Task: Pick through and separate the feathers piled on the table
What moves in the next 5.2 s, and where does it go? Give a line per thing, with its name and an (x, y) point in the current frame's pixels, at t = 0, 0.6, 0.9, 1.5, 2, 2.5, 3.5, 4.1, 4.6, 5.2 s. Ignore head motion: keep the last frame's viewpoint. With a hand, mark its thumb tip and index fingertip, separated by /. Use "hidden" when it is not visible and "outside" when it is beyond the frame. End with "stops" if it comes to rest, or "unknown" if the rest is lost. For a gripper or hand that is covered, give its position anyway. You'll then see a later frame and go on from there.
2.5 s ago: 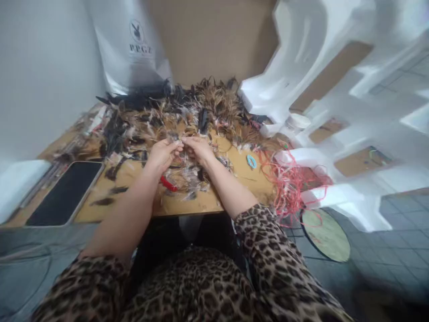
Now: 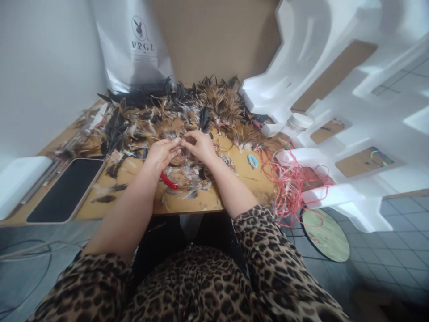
left hand: (180, 140)/(179, 141) (177, 136)/(177, 138) (180, 139)/(180, 139) (180, 140)/(180, 139) (184, 141)/(183, 142) (186, 144)/(186, 147) (176, 136)/(177, 138) (177, 137)/(177, 138) (179, 138)/(178, 141) (184, 142)/(183, 143)
right hand: (184, 142)/(184, 139) (189, 150)/(190, 152) (192, 135)/(192, 138) (188, 131)/(188, 134) (184, 135)/(187, 138) (184, 137)/(187, 139) (191, 156)/(193, 157) (195, 136)/(196, 138) (181, 139)/(183, 142) (186, 135)/(186, 138)

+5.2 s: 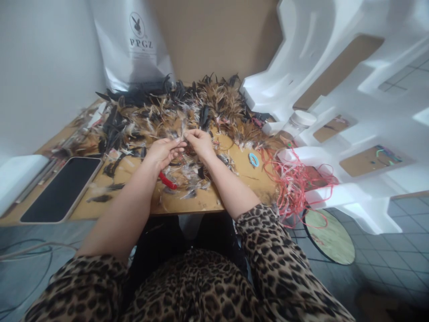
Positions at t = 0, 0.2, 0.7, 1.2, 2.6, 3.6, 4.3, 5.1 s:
right hand: (185, 133)/(185, 136) (183, 134)/(183, 137) (188, 130)/(187, 132) (185, 140)/(184, 142) (181, 137)/(183, 137) (182, 134)/(184, 135) (180, 136)/(186, 142) (181, 143)/(179, 137)

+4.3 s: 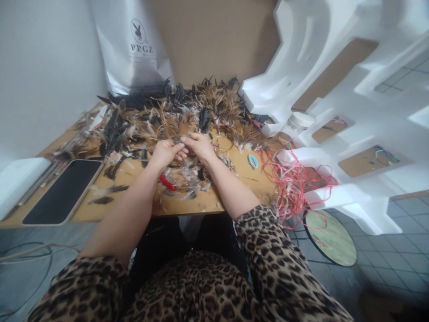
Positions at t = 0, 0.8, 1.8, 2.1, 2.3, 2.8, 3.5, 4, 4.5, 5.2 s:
bunch of brown feathers: (180, 131) (175, 131) (183, 131) (185, 130) (186, 129) (171, 127) (167, 126) (164, 125) stops
left hand: (186, 145)/(185, 149) (180, 143)/(182, 143) (190, 152)/(189, 151) (185, 149)/(186, 151) (185, 149)/(186, 149) (179, 141)/(179, 144) (176, 138)/(176, 140) (172, 136)/(172, 137) (171, 136)/(171, 136) (171, 137)/(169, 140)
right hand: (180, 138)/(185, 144) (181, 145)/(179, 139) (182, 143)/(185, 144) (181, 142)/(186, 144) (181, 141)/(184, 143) (188, 138)/(189, 139) (190, 141)/(190, 144) (186, 153)/(185, 154) (183, 154)/(183, 156) (190, 137)/(192, 140)

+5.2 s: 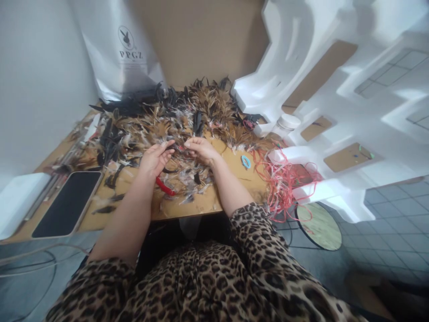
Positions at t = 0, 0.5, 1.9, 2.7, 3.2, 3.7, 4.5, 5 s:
bunch of brown feathers: (160, 132) (163, 133) (164, 134) (160, 133) (152, 129) (151, 130) (167, 138) (168, 137)
short red string piece: (182, 148) (182, 147) (180, 146) (173, 148) (173, 151) (171, 150) (178, 144) (178, 144)
right hand: (185, 144)/(187, 147) (184, 146)/(186, 146) (181, 143)/(182, 144) (175, 149)/(177, 152) (173, 152)/(175, 156) (172, 150)/(175, 154) (180, 146)/(179, 145) (180, 146)/(179, 147)

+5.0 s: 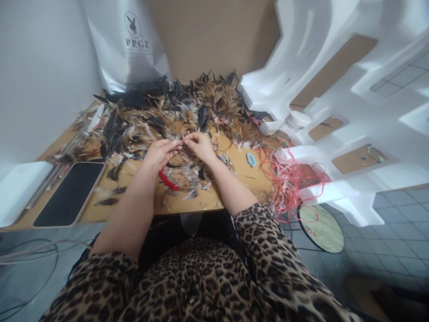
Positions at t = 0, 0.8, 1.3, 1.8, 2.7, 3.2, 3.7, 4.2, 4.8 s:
bunch of brown feathers: (173, 131) (174, 131) (173, 130) (173, 130) (163, 124) (164, 125) (165, 126) (164, 124) (146, 123)
short red string piece: (182, 138) (183, 140) (182, 139) (184, 137) (178, 141) (178, 141) (180, 144) (179, 142) (178, 147)
left hand: (179, 142)/(178, 142) (180, 143)/(180, 144) (179, 142)/(178, 142) (178, 141)/(177, 142) (169, 137)/(169, 137) (171, 139)/(172, 139) (173, 138)/(172, 139) (173, 138)/(172, 140) (156, 130)/(156, 132)
right hand: (185, 141)/(183, 141) (184, 142)/(183, 141) (183, 142)/(182, 141) (184, 145)/(184, 145) (185, 144)/(184, 144) (180, 141)/(185, 148) (177, 149)/(182, 154) (186, 149)/(187, 152) (182, 151)/(183, 153)

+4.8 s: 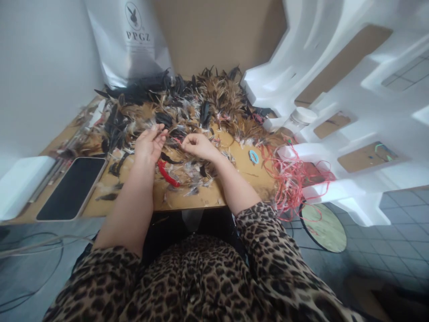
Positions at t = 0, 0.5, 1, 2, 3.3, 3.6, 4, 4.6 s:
bunch of brown feathers: (147, 118) (160, 123) (164, 121) (163, 117) (177, 126) (176, 125) (181, 129) (180, 128)
short red string piece: (180, 143) (168, 122) hidden hidden hidden hidden hidden hidden
small pale feather: hidden hidden hidden (178, 148) (186, 142) (183, 138) (184, 142) hidden
left hand: (157, 126)/(157, 127) (173, 132)/(171, 135) (174, 133)/(173, 133) (171, 129)/(172, 131) (179, 141)/(179, 141) (180, 137)/(181, 138) (181, 141)/(183, 141) (181, 140)/(182, 142)
right hand: (183, 147)/(185, 149) (172, 133)/(175, 137) (160, 144)/(156, 144) (186, 144)/(183, 144) (186, 142)/(187, 144) (191, 140)/(191, 142) stops

